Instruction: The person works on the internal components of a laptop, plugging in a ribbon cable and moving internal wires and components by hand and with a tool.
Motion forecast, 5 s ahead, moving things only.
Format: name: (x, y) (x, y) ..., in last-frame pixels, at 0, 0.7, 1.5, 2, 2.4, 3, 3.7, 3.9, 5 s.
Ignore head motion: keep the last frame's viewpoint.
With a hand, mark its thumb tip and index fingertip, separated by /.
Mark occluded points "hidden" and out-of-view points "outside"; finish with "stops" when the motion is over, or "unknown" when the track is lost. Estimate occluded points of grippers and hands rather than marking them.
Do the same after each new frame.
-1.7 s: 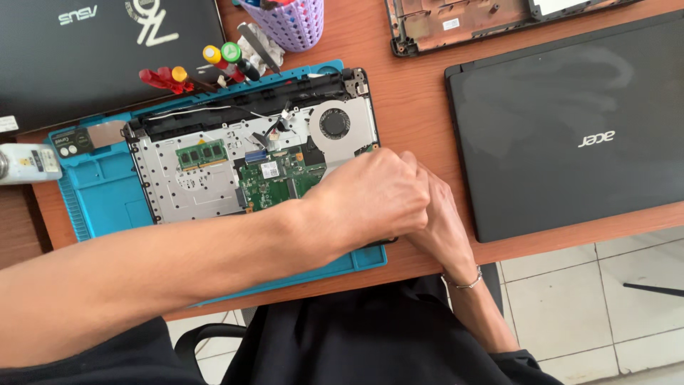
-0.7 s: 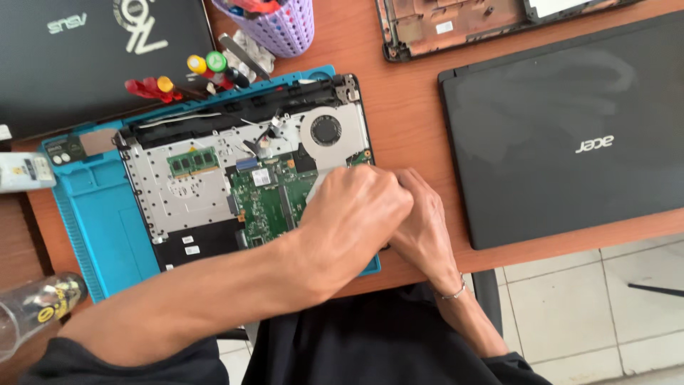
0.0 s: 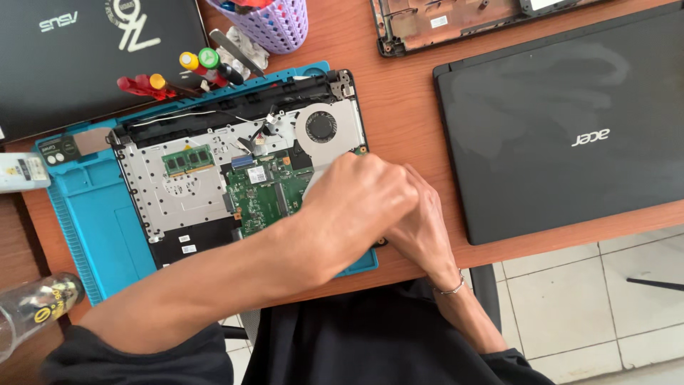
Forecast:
lime-green precision screwdriver: hidden (301, 192) (231, 237) (223, 234) (186, 251) (137, 253) (142, 247) stops
opened laptop with exposed motherboard: (247, 180) (249, 182) (251, 189) (256, 186) (254, 196) stops
left hand: (368, 207)/(373, 203) (305, 196)/(286, 198) (230, 239)/(222, 231) (215, 241)/(209, 235) (175, 261)/(166, 255) (135, 255)/(126, 258) (128, 247)/(124, 248) (202, 219)/(197, 214) (273, 178)/(290, 155)
right hand: (367, 210)/(383, 186) (361, 194)/(377, 178) (364, 189)/(377, 180) (370, 191)/(380, 180) (356, 188)/(365, 163) (362, 174)/(371, 137) (375, 171)/(376, 134) (376, 169)/(377, 136) (383, 169)/(384, 139)

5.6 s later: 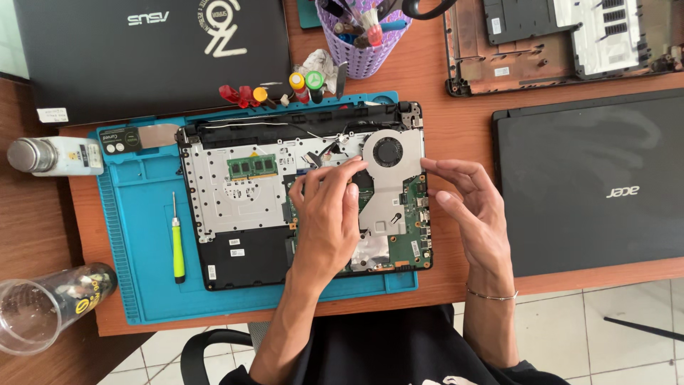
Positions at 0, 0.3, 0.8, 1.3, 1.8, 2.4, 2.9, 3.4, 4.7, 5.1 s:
lime-green precision screwdriver: (176, 237) (176, 237) (176, 237) (176, 237) (176, 237) (176, 237) (177, 236) (253, 211) hidden hidden
left hand: (352, 187)/(363, 167) (354, 186)/(363, 169) (352, 184)/(361, 169) (351, 188)/(359, 171) (349, 202)/(353, 182) (172, 250)/(161, 243) (172, 245)/(160, 247) (243, 223)/(232, 213) (395, 137)/(397, 129) (412, 136)/(414, 139)
right hand: (439, 193)/(441, 165) (423, 194)/(425, 174) (405, 198)/(411, 184) (417, 192)/(419, 186) (409, 187)/(415, 162) (319, 209)/(321, 172) (291, 211)/(295, 206) (353, 189)/(355, 182) (412, 129)/(423, 111) (406, 130)/(422, 130)

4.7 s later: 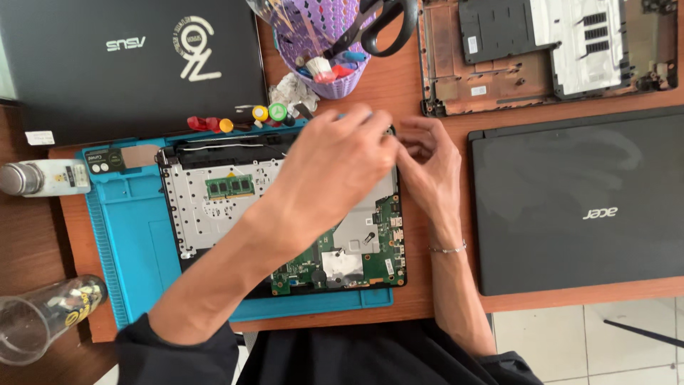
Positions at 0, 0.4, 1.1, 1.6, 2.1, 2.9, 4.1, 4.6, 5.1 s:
left hand: (369, 156)/(371, 148) (390, 153)/(391, 156) (383, 154)/(388, 145) (377, 157)/(384, 148) (386, 154)/(388, 149) (374, 154)/(378, 144) (384, 150)/(384, 145) (381, 156)/(387, 155) (380, 155)/(382, 162)
right hand: (394, 142)/(406, 123) (390, 142)/(408, 141) (391, 141)/(404, 138) (388, 141)/(402, 135) (389, 136)/(401, 130) (396, 147)/(399, 140) stops

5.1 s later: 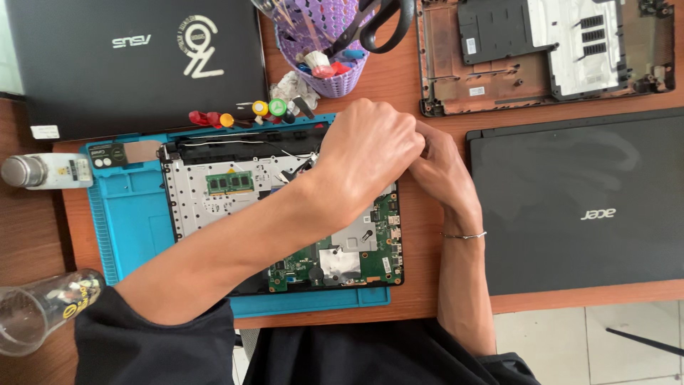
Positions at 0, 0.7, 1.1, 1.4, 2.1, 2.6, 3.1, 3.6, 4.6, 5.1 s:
lime-green precision screwdriver: hidden hidden hidden hidden hidden hidden hidden hidden (193, 238) (150, 261)
left hand: (377, 152)/(379, 158) (370, 157)/(376, 153) (371, 156)/(375, 149) (374, 154)/(378, 147) (377, 152)/(380, 154) (383, 152)/(388, 152) (379, 160)/(386, 158) (386, 152)/(390, 154) (211, 230)/(197, 224) (166, 258)/(156, 263)
right hand: (401, 146)/(392, 136) (394, 142)/(390, 126) (394, 143)/(392, 128) (392, 143)/(394, 131) (397, 142)/(392, 128) (393, 143)/(403, 144) (389, 144)/(405, 141) (386, 140)/(402, 141) (397, 161)/(404, 139) (403, 215)/(415, 193)

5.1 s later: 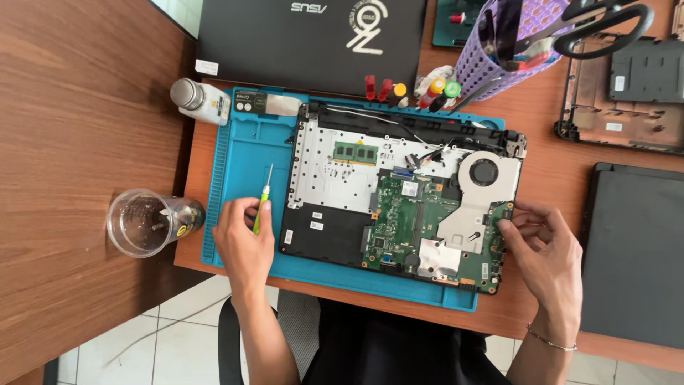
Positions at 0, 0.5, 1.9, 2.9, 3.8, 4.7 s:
opened laptop with exposed motherboard: (399, 200) (399, 200) (400, 195) (400, 197) (406, 180) (405, 189)
left hand: (269, 204)/(259, 206) (288, 209)/(281, 198) (397, 278)/(407, 245) (395, 281)/(393, 261) (415, 247)/(405, 221) (400, 276)/(398, 257)
right hand: (503, 223)/(517, 206) (495, 231)/(514, 214) (506, 228)/(519, 210) (499, 257)/(518, 223) (504, 265)/(514, 252) (513, 259)/(529, 222)

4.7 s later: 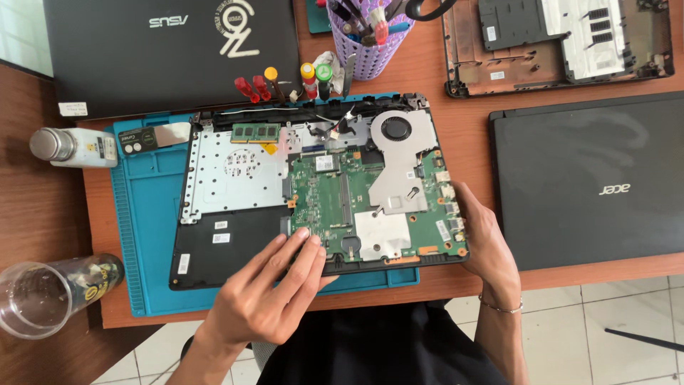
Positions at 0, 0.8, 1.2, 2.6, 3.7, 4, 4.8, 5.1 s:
lime-green precision screwdriver: (184, 234) (184, 234) (184, 234) (184, 234) (184, 234) (184, 234) (176, 231) (172, 219)
opened laptop with exposed motherboard: (315, 184) (318, 185) (318, 183) (314, 182) (323, 197) stops
left hand: (329, 272)/(319, 253) (330, 265)/(326, 251) (330, 266)/(327, 250) (332, 254)/(317, 228) (338, 275)/(336, 260) (340, 277)/(336, 257) (185, 231)/(165, 225) (175, 224)/(166, 224)
right hand: (440, 222)/(444, 184) (442, 197)/(437, 180) (438, 225)/(438, 188) (433, 238)/(439, 225) (443, 187)/(449, 172) (418, 138)/(419, 120) (414, 127)/(426, 115) (422, 130)/(422, 110)

